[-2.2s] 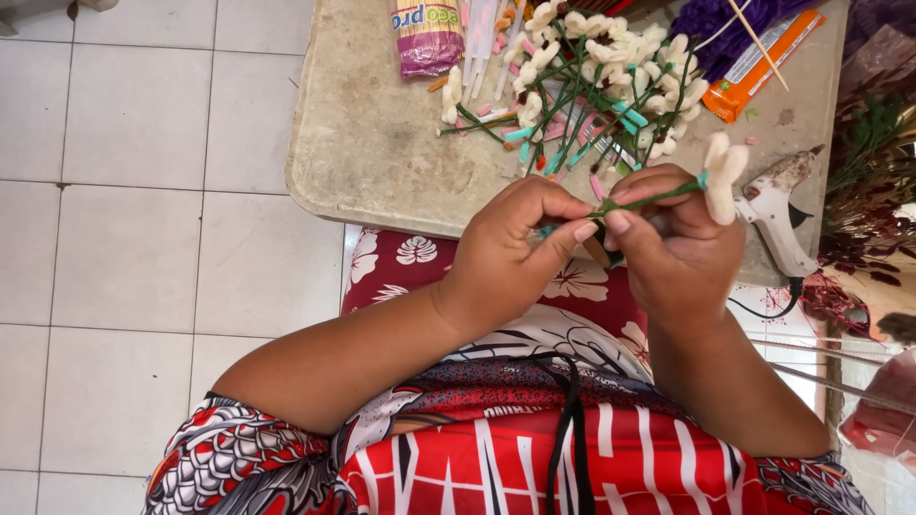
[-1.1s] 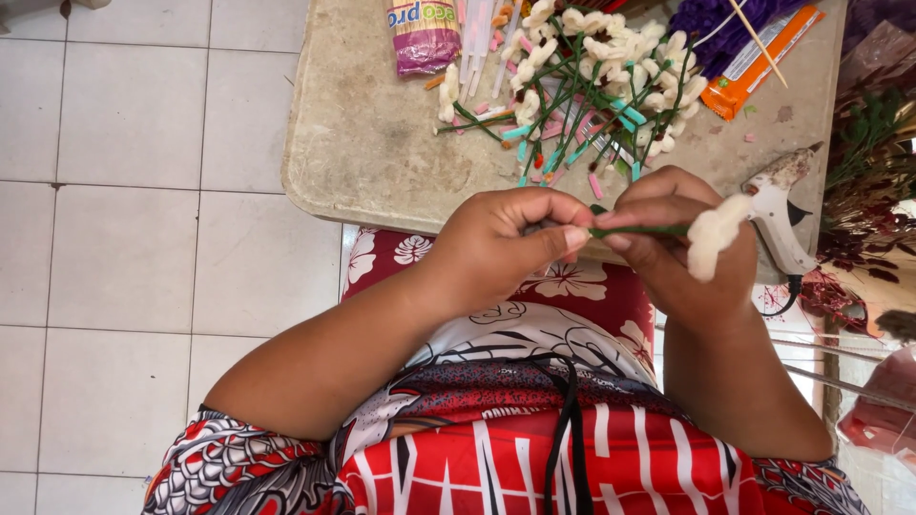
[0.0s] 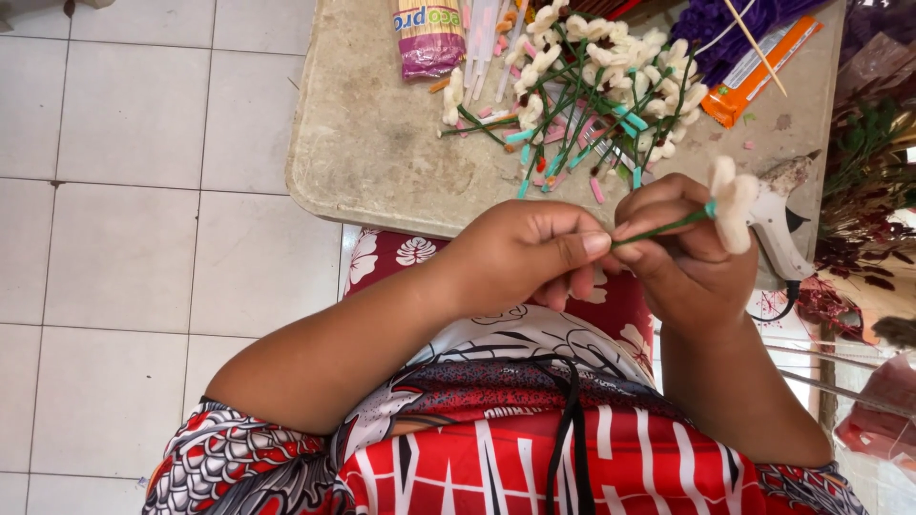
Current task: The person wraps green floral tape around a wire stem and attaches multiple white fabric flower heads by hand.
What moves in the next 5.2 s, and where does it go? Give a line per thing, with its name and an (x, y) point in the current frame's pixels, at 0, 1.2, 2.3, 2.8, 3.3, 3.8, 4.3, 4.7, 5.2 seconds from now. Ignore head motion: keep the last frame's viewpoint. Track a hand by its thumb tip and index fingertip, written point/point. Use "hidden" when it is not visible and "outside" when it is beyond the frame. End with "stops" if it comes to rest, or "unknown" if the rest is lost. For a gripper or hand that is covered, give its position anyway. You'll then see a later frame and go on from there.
white flower on green stem with wooden skewer: (730, 205) (720, 159) (773, 188) (781, 189) (799, 200) (797, 150) (808, 185) (815, 182) (813, 161)
green floral tape roll: hidden hidden hidden (618, 279) (606, 263) (614, 255) (615, 262) (614, 254) (609, 232)
left hand: (602, 243)/(611, 270) (607, 236)/(600, 263) (612, 239)/(598, 232) (609, 231)/(604, 261) (601, 234)/(595, 240) (629, 282)/(599, 208) (601, 244)/(606, 247) (624, 258)/(597, 216) (603, 241)/(601, 247)
right hand: (625, 242)/(622, 232) (625, 248)/(620, 206) (633, 234)/(645, 220) (626, 237)/(626, 227) (631, 232)/(641, 215) (640, 222)/(632, 213) (634, 236)/(626, 217) (638, 220)/(631, 217) (625, 236)/(632, 226)

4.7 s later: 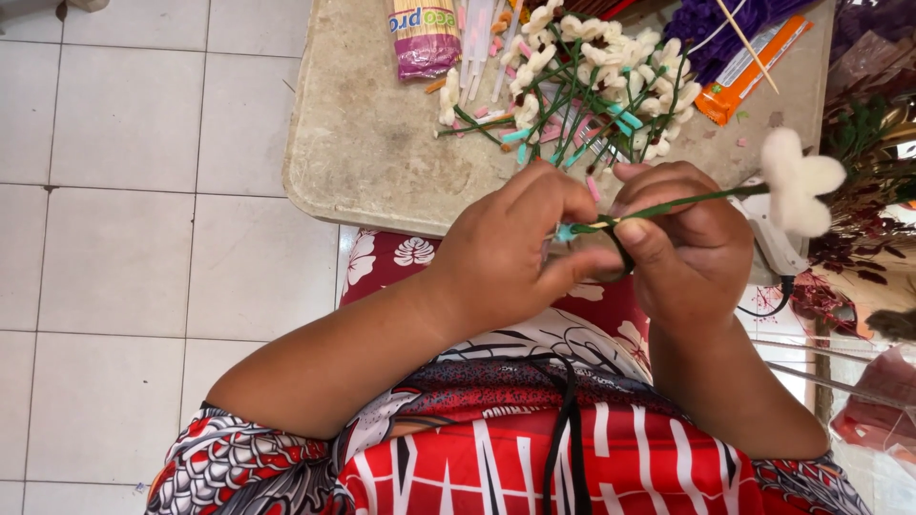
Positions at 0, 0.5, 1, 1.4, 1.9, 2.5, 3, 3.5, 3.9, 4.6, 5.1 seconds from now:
white flower on green stem with wooden skewer: (796, 182) (793, 162) (814, 204) (797, 166) (767, 152) (758, 140) (765, 136) (796, 157) (810, 144) (844, 181) (850, 158)
green floral tape roll: (604, 255) (599, 234) (594, 212) (583, 260) (583, 260) (590, 271) (594, 269) (597, 268) (603, 255) stops
left hand: (613, 259)/(587, 217) (592, 242)/(590, 248) (597, 240)/(580, 222) (580, 233)/(573, 228) (584, 227)/(575, 224) (578, 221)/(579, 258) (593, 224)/(570, 191) (580, 236)/(583, 245) (598, 262)/(571, 205) (564, 223)/(585, 220) (582, 226)/(592, 222)
right hand: (627, 221)/(620, 218) (614, 237)/(621, 227) (626, 223)/(619, 215) (609, 227)/(615, 216) (596, 227)/(604, 213) (592, 237)/(598, 233) (603, 208)/(599, 200) (603, 240)/(605, 216) (617, 220)/(614, 209) (627, 224)/(627, 217) (611, 229)/(621, 214)

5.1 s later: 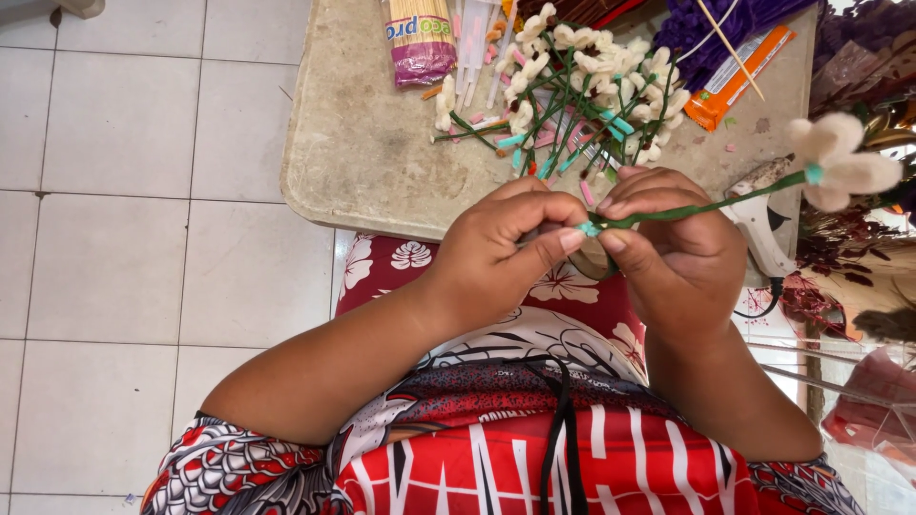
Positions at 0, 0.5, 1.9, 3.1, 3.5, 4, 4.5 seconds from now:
white flower on green stem with wooden skewer: (837, 162) (833, 154) (875, 176) (838, 136) (794, 121) (794, 93) (790, 124)
green floral tape roll: (594, 257) (613, 273) (611, 249) (585, 254) (594, 243) (577, 241) (581, 227)
left hand: (578, 229)/(588, 225) (581, 248)/(587, 268) (584, 243)/(607, 224) (577, 216)/(589, 214) (570, 212)/(576, 231) (567, 211)/(571, 208) (564, 189)/(568, 202)
right hand: (606, 232)/(616, 217) (616, 239)/(610, 227) (639, 208)/(630, 199) (598, 232)/(608, 216) (592, 221)/(597, 204) (587, 221)/(595, 209) (584, 201)/(587, 195)

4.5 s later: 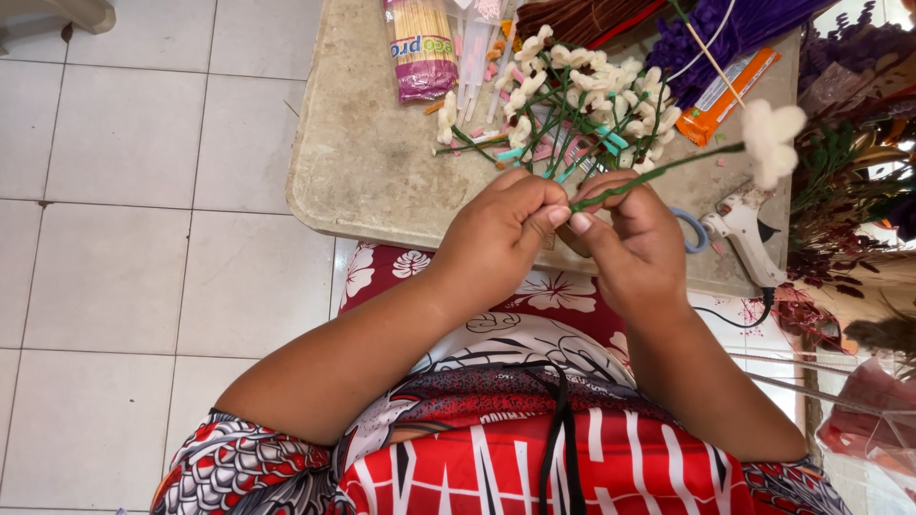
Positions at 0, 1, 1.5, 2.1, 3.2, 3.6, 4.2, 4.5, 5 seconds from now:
white flower on green stem with wooden skewer: (770, 142) (764, 100) (745, 54) (748, 70) (623, 114) (537, 118) (400, 135) (404, 143) (425, 141)
green floral tape roll: (575, 239) (568, 214) (565, 201) (576, 203) (607, 182) (565, 226) (568, 218) stops
left hand: (558, 202)/(563, 215) (566, 205)/(551, 208) (563, 217)/(561, 225) (569, 211)/(562, 215) (487, 203)/(493, 212) (482, 222)/(502, 240) (437, 222)/(450, 234) (432, 224)/(445, 237) (439, 228)/(450, 239)
right hand: (578, 214)/(581, 208) (577, 217)/(576, 199) (583, 212)/(582, 215) (578, 216)/(582, 216) (587, 206)/(587, 185) (550, 223)/(558, 193) (540, 207)/(548, 175) (470, 175)/(450, 132) (514, 201)/(515, 191)

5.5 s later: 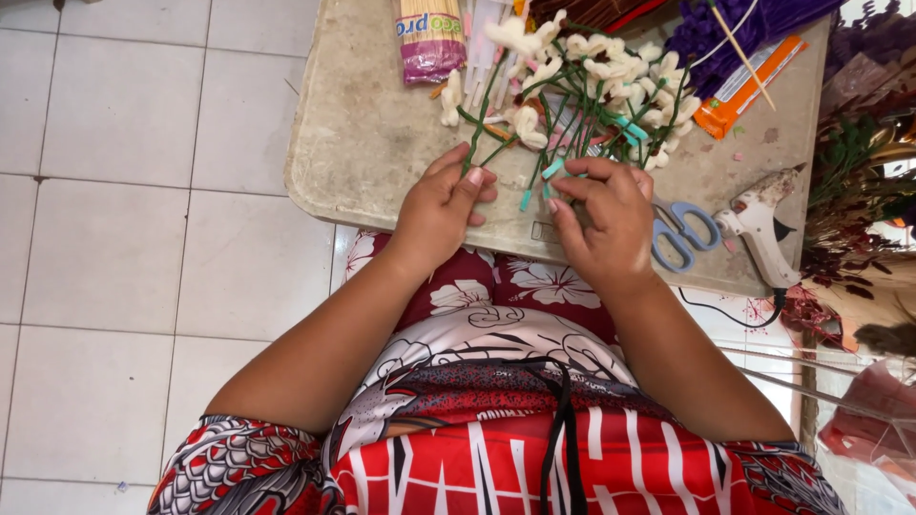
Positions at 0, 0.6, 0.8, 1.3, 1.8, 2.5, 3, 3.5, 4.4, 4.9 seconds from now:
white flower on green stem with wooden skewer: (515, 37) (368, 3) (429, 15) (436, 12) (431, 17) (473, 13) (563, 38) (575, 31) (549, 187) (514, 151)
white flower on short green stem: (527, 127) (501, 203) (535, 216) (600, 195) (595, 208) (613, 262) (696, 163) (592, 124) (625, 181) (602, 163)
left hand: (475, 173)/(496, 181) (420, 153)/(459, 168) (452, 164)/(489, 181) (480, 167)/(515, 186) (479, 172)/(522, 184) (511, 190)/(547, 201) (518, 188)/(534, 163) (518, 171)/(545, 150) (560, 219)/(561, 200) (557, 200)/(561, 193)
right hand: (551, 199)/(557, 184) (593, 201)/(593, 186) (596, 202)/(600, 184) (562, 240)/(609, 213) (722, 157)/(727, 137) (555, 229)/(566, 197) (662, 181)/(641, 161) (600, 202)/(609, 158) (575, 207)/(581, 195) (561, 227)/(571, 206)

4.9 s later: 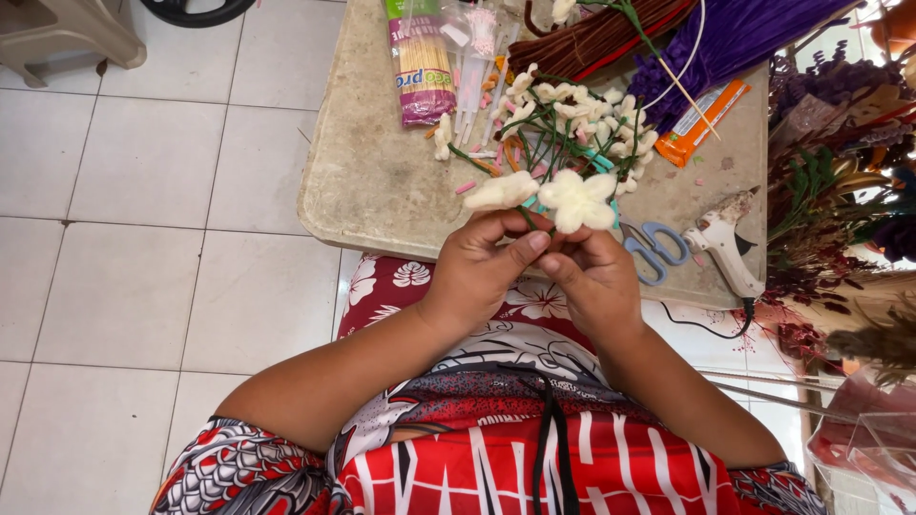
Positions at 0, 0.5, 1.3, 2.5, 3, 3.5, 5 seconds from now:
white flower on green stem with wooden skewer: (501, 192) (496, 178) (465, 178) (490, 166) (494, 183) (529, 158) (517, 209)
white flower on short green stem: (578, 200) (592, 204) (571, 187) (587, 159) (588, 138) (563, 135) (608, 191)
left hand: (541, 234)/(545, 227) (539, 224)/(545, 218) (532, 211)/(532, 200) (546, 226)/(551, 213) (555, 232)/(565, 209) (559, 233)/(568, 217) (550, 250)/(555, 238)
right hand: (547, 258)/(555, 239) (526, 264)/(551, 228) (561, 260)/(558, 225) (564, 246)/(569, 237) (574, 240)/(581, 238) (560, 249)/(563, 241) (566, 282)/(580, 259)

